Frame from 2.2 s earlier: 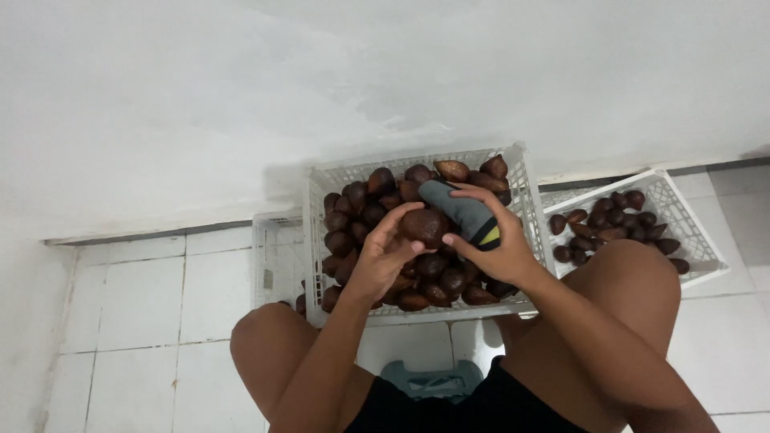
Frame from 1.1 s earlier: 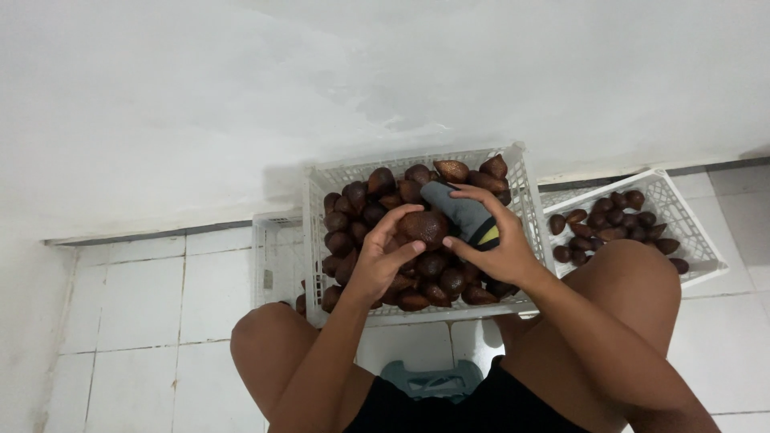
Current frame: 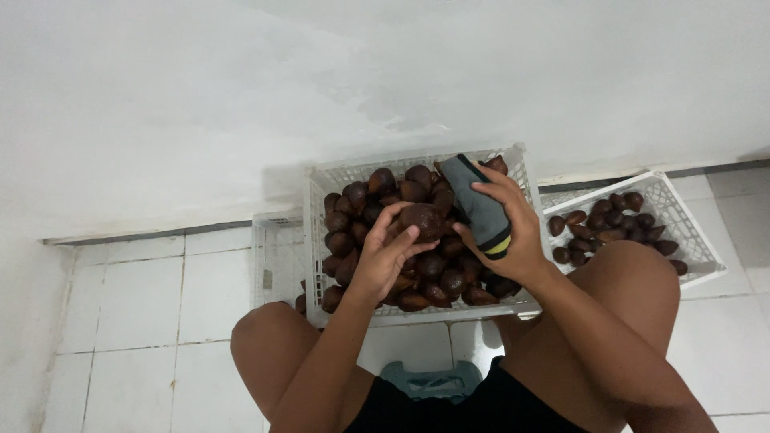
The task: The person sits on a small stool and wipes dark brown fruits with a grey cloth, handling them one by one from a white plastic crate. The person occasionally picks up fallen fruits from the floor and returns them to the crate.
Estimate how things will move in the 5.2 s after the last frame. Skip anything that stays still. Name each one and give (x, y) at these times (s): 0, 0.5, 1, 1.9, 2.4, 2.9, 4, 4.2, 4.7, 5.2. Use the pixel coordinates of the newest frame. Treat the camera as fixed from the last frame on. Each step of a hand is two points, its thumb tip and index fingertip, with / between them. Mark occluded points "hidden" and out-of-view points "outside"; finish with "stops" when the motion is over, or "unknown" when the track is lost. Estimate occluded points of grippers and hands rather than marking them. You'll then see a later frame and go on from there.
grey cloth with yellow and black trim: (476, 204) (470, 211) (469, 213) (465, 209) (458, 215) (448, 225) (412, 261) (413, 260) (461, 195) (417, 253)
dark brown salak fruit: (420, 223) (426, 230) (428, 236) (438, 237) (419, 227) (419, 222) hidden hidden (408, 235) hidden
left hand: (415, 227)/(415, 205) (422, 231)/(422, 212) (425, 235)/(422, 221) (442, 250)/(433, 219) (408, 224)/(408, 197) (413, 227)/(415, 198) (394, 217)/(406, 221) (389, 214)/(407, 217) (385, 210)/(410, 223) (385, 245)/(410, 235)
right hand: (455, 220)/(473, 182) (447, 227)/(465, 190) (452, 225)/(465, 194) (471, 195)/(462, 200) (452, 239)/(449, 193) (446, 245)/(462, 183) (421, 280)/(395, 258) (422, 290)/(396, 249) (468, 199)/(470, 178) (400, 285)/(411, 225)

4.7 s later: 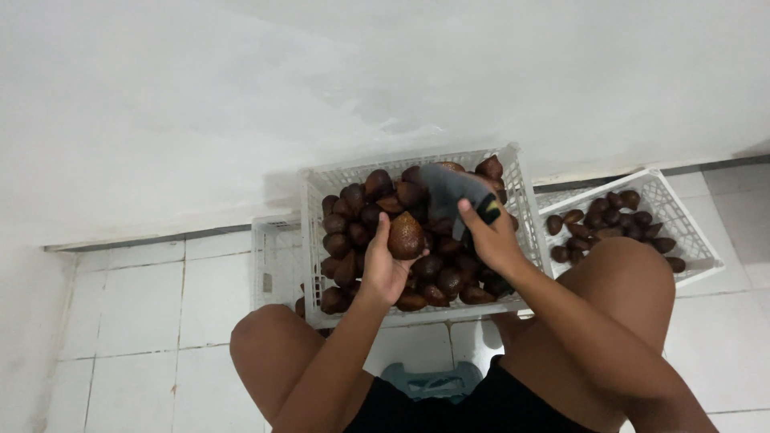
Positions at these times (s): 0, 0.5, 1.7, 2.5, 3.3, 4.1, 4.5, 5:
grey cloth with yellow and black trim: (457, 195) (414, 253) (467, 197) (454, 224) (453, 237) stops
dark brown salak fruit: (405, 236) hidden (399, 222) (428, 221) (434, 217) (440, 222) stops
left hand: (383, 211)/(408, 224) (382, 246)/(407, 235) (398, 212)/(397, 204) (426, 234)/(416, 204) (421, 233)/(415, 210) (417, 229)/(415, 225) stops
right hand: (464, 198)/(465, 178) (398, 285)/(408, 225) (498, 161)/(470, 174) (457, 180)/(438, 201) (452, 189)/(431, 210) (456, 202)/(440, 211) stops

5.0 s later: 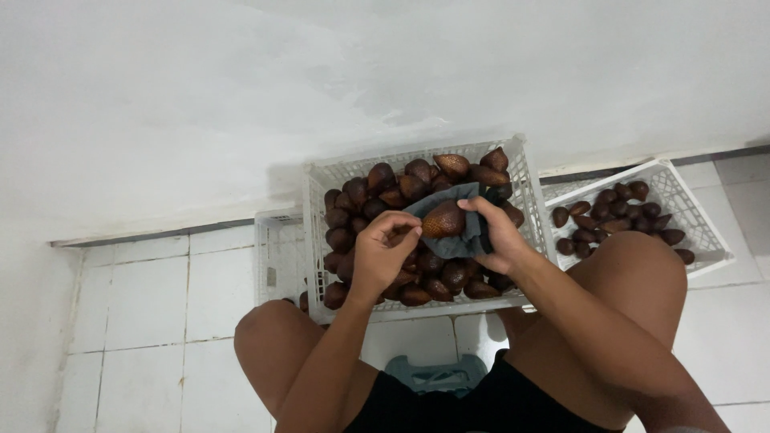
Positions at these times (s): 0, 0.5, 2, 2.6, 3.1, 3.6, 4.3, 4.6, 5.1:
grey cloth with yellow and black trim: (457, 236) (456, 235) (458, 234) (459, 234) (459, 234) (462, 220) (462, 213) stops
dark brown salak fruit: (443, 220) (442, 220) (444, 219) (445, 218) (445, 218) (432, 218) (428, 218) (418, 210) (425, 224)
left hand: (417, 228)/(420, 224) (416, 227)/(420, 224) (417, 226)/(421, 224) (420, 226)/(420, 223) (416, 230)/(423, 224) (443, 238)/(417, 209) (432, 232)/(425, 198) (414, 225)/(411, 194) (439, 248)/(425, 200)
right hand: (457, 199)/(444, 208) (455, 199)/(443, 207) (457, 199)/(445, 204) (459, 200)/(445, 205) (460, 199)/(445, 204) (445, 194)/(445, 200) (450, 205)/(451, 196) (452, 208)/(453, 193) (440, 217)/(446, 202)

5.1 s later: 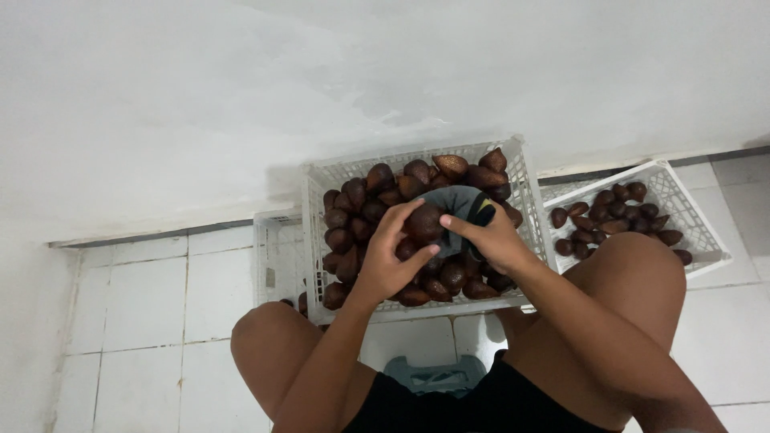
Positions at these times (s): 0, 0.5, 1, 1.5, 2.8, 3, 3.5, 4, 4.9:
grey cloth with yellow and black trim: (458, 212) (460, 191) (457, 198) (449, 207) (470, 211) (485, 198) (457, 214) (430, 225) (437, 232)
dark brown salak fruit: (423, 224) (413, 222) (417, 225) (418, 228) (441, 239) (433, 234) (432, 233) (413, 240) (413, 243)
left hand: (438, 247)/(423, 200) (428, 234)/(409, 202) (434, 239)/(414, 203) (438, 246)/(417, 209) (449, 261)/(436, 220) (430, 248)/(423, 214) (434, 249)/(422, 217) (419, 241)/(414, 219) (416, 244)/(412, 238)
right hand: (438, 216)/(445, 202) (451, 208)/(455, 171) (453, 219)/(447, 186) (446, 228)/(440, 205) (462, 198)/(473, 229) (492, 161)/(496, 175) (464, 206)/(457, 217) (425, 257)/(423, 212) (436, 271)/(429, 232)

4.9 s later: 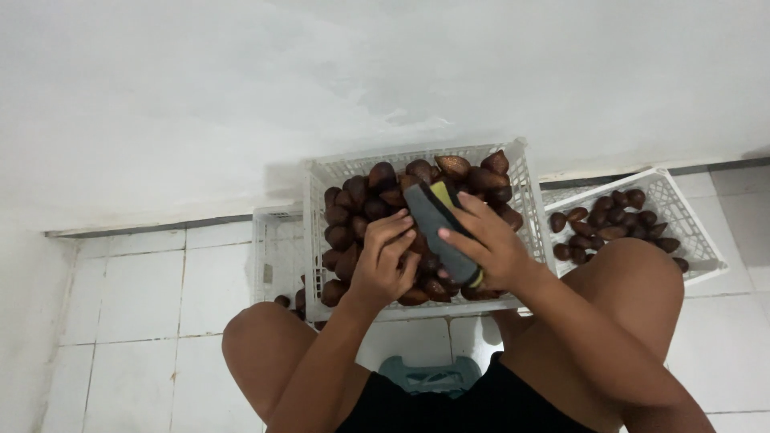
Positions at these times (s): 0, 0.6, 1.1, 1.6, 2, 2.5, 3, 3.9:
grey cloth with yellow and black trim: (442, 231) (463, 210) (458, 212) (456, 211) (458, 210) (460, 210) (460, 212) (448, 241)
dark brown salak fruit: (417, 241) (405, 213) (395, 207) (397, 206) (399, 207) (403, 208) (416, 219) (428, 255)
left hand: (420, 241)/(417, 236) (409, 232)/(381, 200) (394, 225)/(371, 196) (393, 225)/(374, 196) (388, 219)/(385, 198) (394, 221)/(388, 199) (409, 230)/(403, 204) (447, 267)/(431, 250)
right hand: (439, 270)/(434, 230) (484, 184)/(478, 191) (476, 185)/(470, 200) (473, 191)/(468, 198) (481, 196)/(473, 199) (478, 193)/(471, 195) (472, 205)/(467, 196) (428, 263)/(433, 215)

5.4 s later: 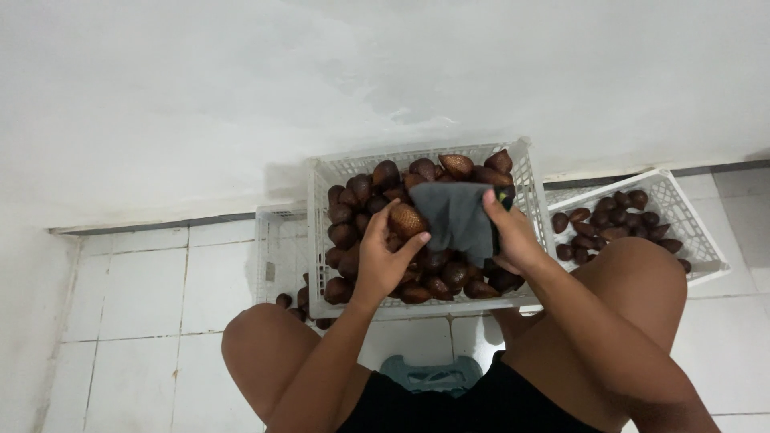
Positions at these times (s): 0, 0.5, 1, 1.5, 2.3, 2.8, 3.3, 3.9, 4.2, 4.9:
grey cloth with yellow and black trim: (458, 216) (440, 242) (479, 217) (413, 254) (233, 304) (308, 315) (317, 316) (291, 312) (243, 290) (322, 267)
dark brown salak fruit: (407, 221) (423, 257) (421, 248) (369, 250) (203, 287) (291, 300) (314, 297) hidden hidden hidden
left hand: (428, 233)/(398, 202) (447, 275)/(442, 249) (437, 271)/(426, 221) (376, 253)/(362, 243) (63, 327)/(111, 324) (71, 301)/(87, 304) (80, 293)/(92, 291) (100, 284)/(111, 281) (152, 276)/(147, 271) (316, 262)/(290, 218)
right hand: (485, 188)/(471, 202) (431, 265)/(428, 230) (461, 205)/(470, 196) (384, 275)/(383, 220) (206, 302)/(226, 272) (284, 297)/(319, 298) (310, 289)/(335, 299) (275, 289)/(304, 291) (209, 270)/(254, 264) (344, 269)/(334, 259)

